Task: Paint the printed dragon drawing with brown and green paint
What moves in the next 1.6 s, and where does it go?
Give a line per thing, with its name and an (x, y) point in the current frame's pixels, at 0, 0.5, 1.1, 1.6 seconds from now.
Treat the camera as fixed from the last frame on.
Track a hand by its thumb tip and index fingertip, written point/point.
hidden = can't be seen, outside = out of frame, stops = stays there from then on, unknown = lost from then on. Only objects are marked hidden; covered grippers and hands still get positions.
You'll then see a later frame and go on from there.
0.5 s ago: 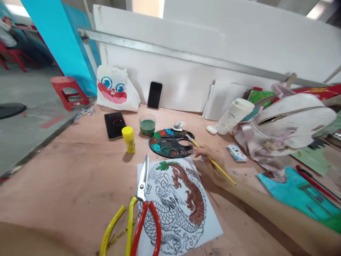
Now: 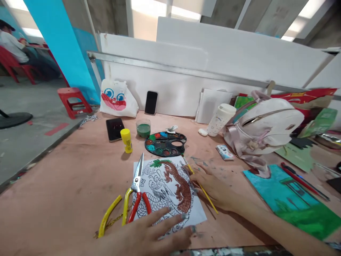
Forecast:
yellow paintbrush: (201, 186) (201, 179) stops
left hand: (161, 250)/(190, 250) (133, 246)/(141, 203) (134, 233)/(143, 197) unknown
right hand: (194, 187)/(189, 186) (191, 187)/(187, 183) (187, 182)/(185, 175) (188, 183)/(185, 176)

